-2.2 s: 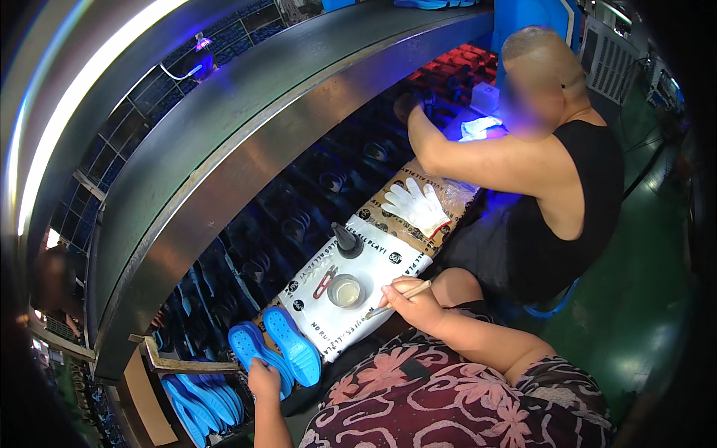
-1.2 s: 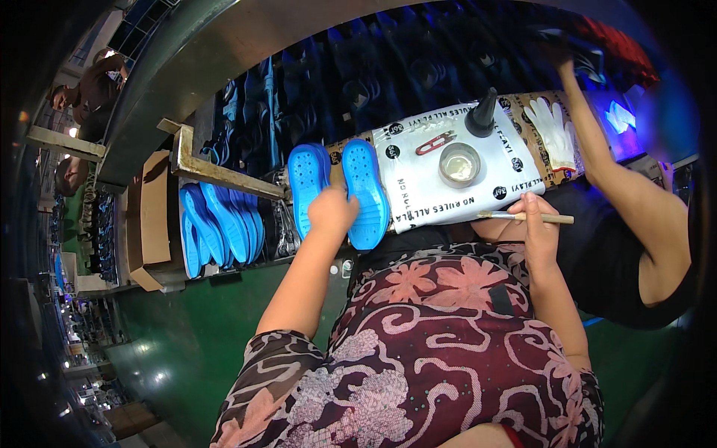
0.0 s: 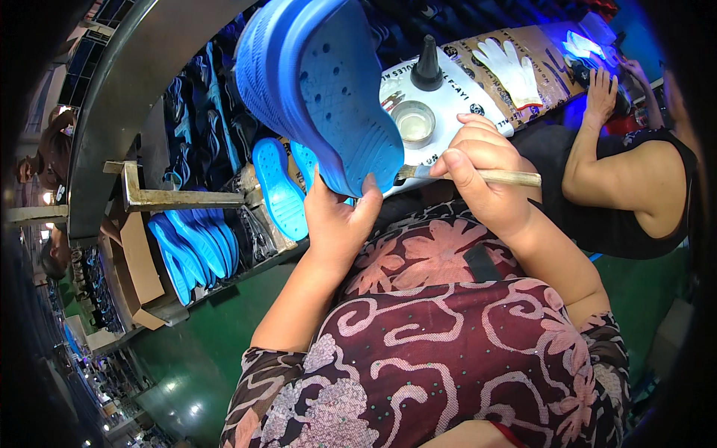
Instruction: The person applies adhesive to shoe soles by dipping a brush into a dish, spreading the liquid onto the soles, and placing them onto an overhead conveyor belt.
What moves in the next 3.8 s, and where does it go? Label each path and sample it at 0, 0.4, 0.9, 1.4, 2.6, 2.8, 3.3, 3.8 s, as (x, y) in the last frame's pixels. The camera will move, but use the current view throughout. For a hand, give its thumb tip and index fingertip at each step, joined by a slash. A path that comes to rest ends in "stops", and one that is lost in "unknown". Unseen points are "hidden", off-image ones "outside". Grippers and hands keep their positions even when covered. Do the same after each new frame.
wooden-handled brush: (470, 175) (474, 173) (463, 183) (458, 192) (494, 178) (526, 177) (551, 182) (537, 172)
blue shoe sole: (325, 95) (322, 105) (332, 111) (346, 114) (341, 112) (282, 79) hidden hidden
left hand: (371, 179)/(351, 153) (370, 182)/(349, 159) (376, 184)/(357, 162) (381, 184)/(362, 167) (373, 181)/(362, 162) (337, 171)/(308, 125) unknown
right hand: (445, 155)/(448, 172) (444, 152)/(447, 171) (431, 168)/(441, 177) (429, 179)/(437, 185) (472, 155)/(472, 171) (493, 152)/(494, 167) (543, 158)/(541, 177) (528, 154)/(519, 167)

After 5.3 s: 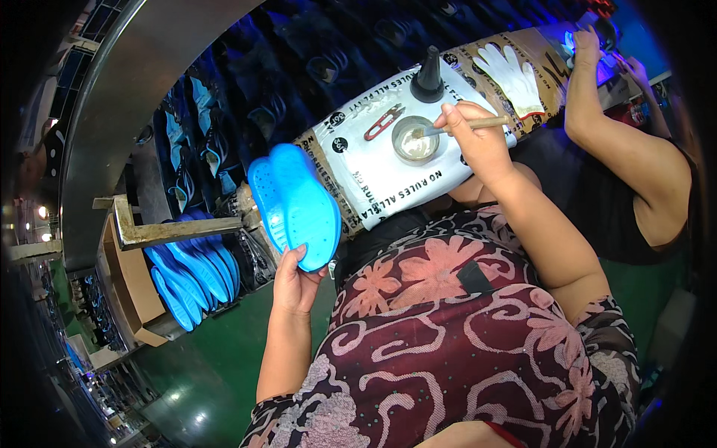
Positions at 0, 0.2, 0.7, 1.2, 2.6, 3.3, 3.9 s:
wooden-handled brush: (459, 127) (454, 131) (480, 180) (452, 217) (446, 227) (465, 227) hidden
blue shoe sole: (305, 206) (275, 201) (267, 138) (264, 139) (252, 151) (257, 158) (586, 80)
left hand: (305, 246)/(309, 231) (315, 242)/(308, 220) (350, 207)/(320, 183) (362, 215)/(331, 191) (363, 214)/(329, 188) (370, 218)/(339, 199) (600, 120)/(560, 69)
right hand: (442, 114)/(441, 129) (436, 117)/(436, 132) (467, 152)/(452, 174) (426, 203)/(430, 212) (414, 219)/(424, 221) (427, 213)/(446, 219) (527, 161)/(522, 180)

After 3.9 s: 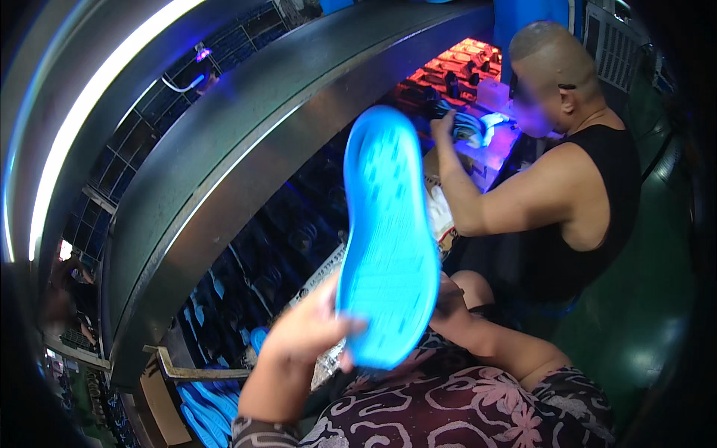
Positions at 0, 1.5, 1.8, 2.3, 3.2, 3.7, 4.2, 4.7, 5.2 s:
wooden-handled brush: hidden (414, 309) (392, 315) (372, 344) (373, 348) (376, 344) (376, 338) (385, 334) (482, 258)
blue shoe sole: (260, 339) (257, 351) (267, 337) (273, 314) (259, 324) (251, 329) (258, 325) (252, 337) (225, 323)
left hand: (364, 283)/(377, 238) (287, 380)/(280, 368) (303, 365)/(290, 353) (323, 356)/(306, 343) (320, 355)/(300, 343) (318, 354)/(303, 343) (320, 352)/(299, 339) (310, 353)/(297, 343) (275, 355)/(261, 338)
right hand: (411, 293)/(415, 305) (404, 293)/(402, 310) (379, 302)/(380, 318) (351, 340)/(363, 346) (354, 344)/(365, 347) (354, 338)/(365, 344) (359, 331)/(368, 338) (357, 337)/(369, 337) (475, 242)/(464, 238)

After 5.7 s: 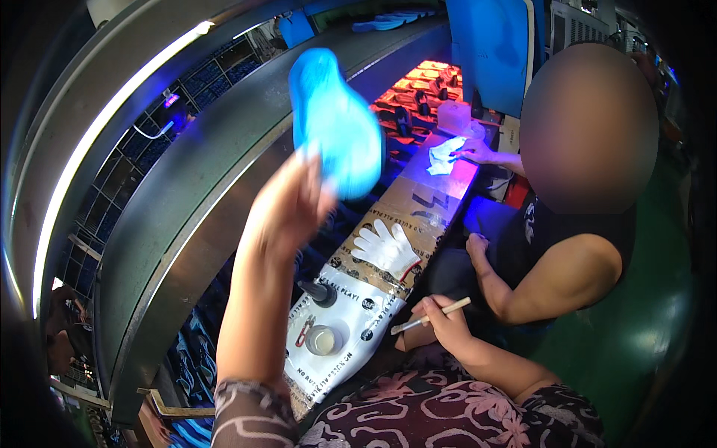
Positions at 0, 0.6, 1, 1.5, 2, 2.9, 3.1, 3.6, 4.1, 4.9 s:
wooden-handled brush: (431, 316) (375, 319) (295, 384) (242, 418) (258, 402) (293, 364) (287, 373) (269, 382) (354, 318) (332, 325)
stack of blue shoe soles: (218, 439) (218, 439) (218, 439) (214, 433) outside (250, 400) (238, 408) stops
stack of blue shoe soles: (230, 433) (230, 433) (230, 433) (230, 433) (251, 435) (270, 383) (265, 390) (248, 403) stops
blue shoe sole: hidden hidden hidden hidden hidden hidden hidden (256, 395) (263, 387) (248, 384)
left hand: (308, 165)/(320, 157) (236, 394)/(237, 386) outside (200, 426)/(206, 423) outside (256, 408)/(245, 400) (251, 419)/(236, 412) (275, 416)/(269, 403) (280, 414)/(283, 396) (279, 404)/(262, 392)
right hand: (424, 302)/(417, 313) (368, 300)/(365, 322) (219, 397)/(218, 400) (238, 435)/(242, 408) (261, 436)/(260, 417) (289, 386)/(294, 363) (282, 394)/(292, 370) (265, 395)/(258, 375) (352, 296)/(347, 315) (318, 326)/(327, 330)

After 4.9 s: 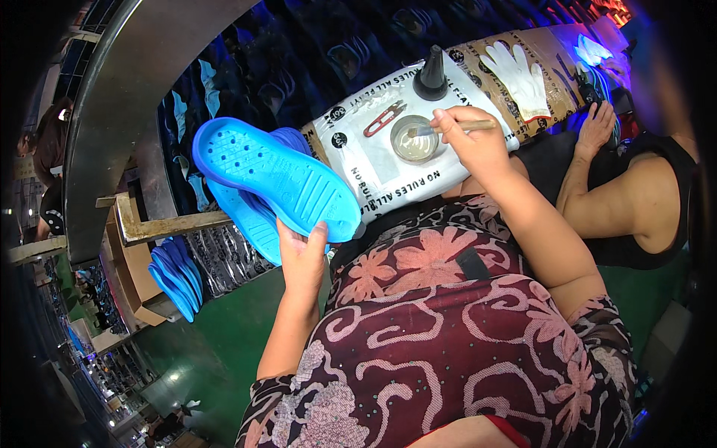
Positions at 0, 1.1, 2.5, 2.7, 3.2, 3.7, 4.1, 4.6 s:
wooden-handled brush: (453, 128) (447, 212) (445, 214) (451, 212) (449, 213) (479, 210) (504, 165) (514, 165)
blue shoe sole: (278, 179) (262, 146) (261, 157) (256, 164) (249, 166) (232, 172) (297, 180) (327, 172)
left hand: (322, 222)/(295, 195) (355, 201)/(316, 172) (355, 203)/(316, 174) (353, 203)/(315, 176) (360, 208)/(338, 188) (350, 204)/(313, 178) (330, 196)/(321, 171) (342, 183)/(348, 176)
right hand: (434, 120)/(436, 131) (429, 201)/(430, 204) (424, 203)/(431, 206) (427, 205)/(435, 206) (422, 202)/(432, 206) (464, 189)/(465, 200) (526, 136)/(497, 152) (532, 138)/(504, 153)

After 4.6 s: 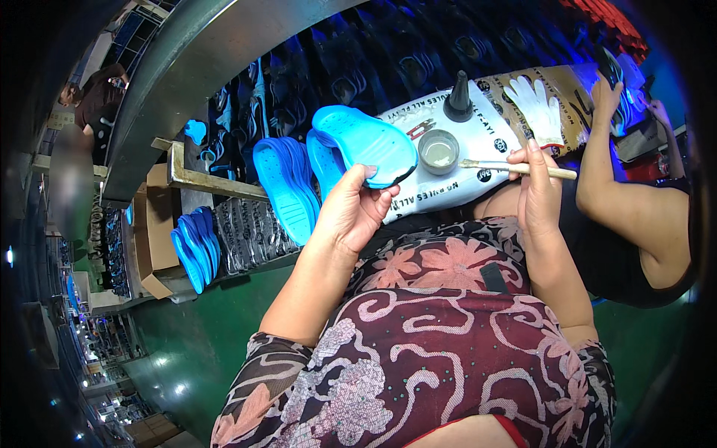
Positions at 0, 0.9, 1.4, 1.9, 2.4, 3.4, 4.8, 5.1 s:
wooden-handled brush: (519, 168) (509, 118) (536, 166) (550, 176) (509, 168) (497, 170) (445, 223) (448, 221)
blue shoe sole: (364, 146) (398, 134) (524, 127) hidden hidden hidden hidden hidden
blue shoe sole: hidden hidden hidden hidden hidden (283, 163) (343, 129) (339, 133)
left hand: (374, 166)/(379, 164) (422, 147)/(423, 139) (456, 201)/(468, 162) unknown
right hand: (534, 144)/(511, 159) (543, 114)/(504, 98) (544, 152)/(519, 157) (557, 163)/(541, 169) (517, 155)/(501, 162) (506, 152)/(490, 163) (429, 215)/(436, 215) (430, 215)/(436, 214)

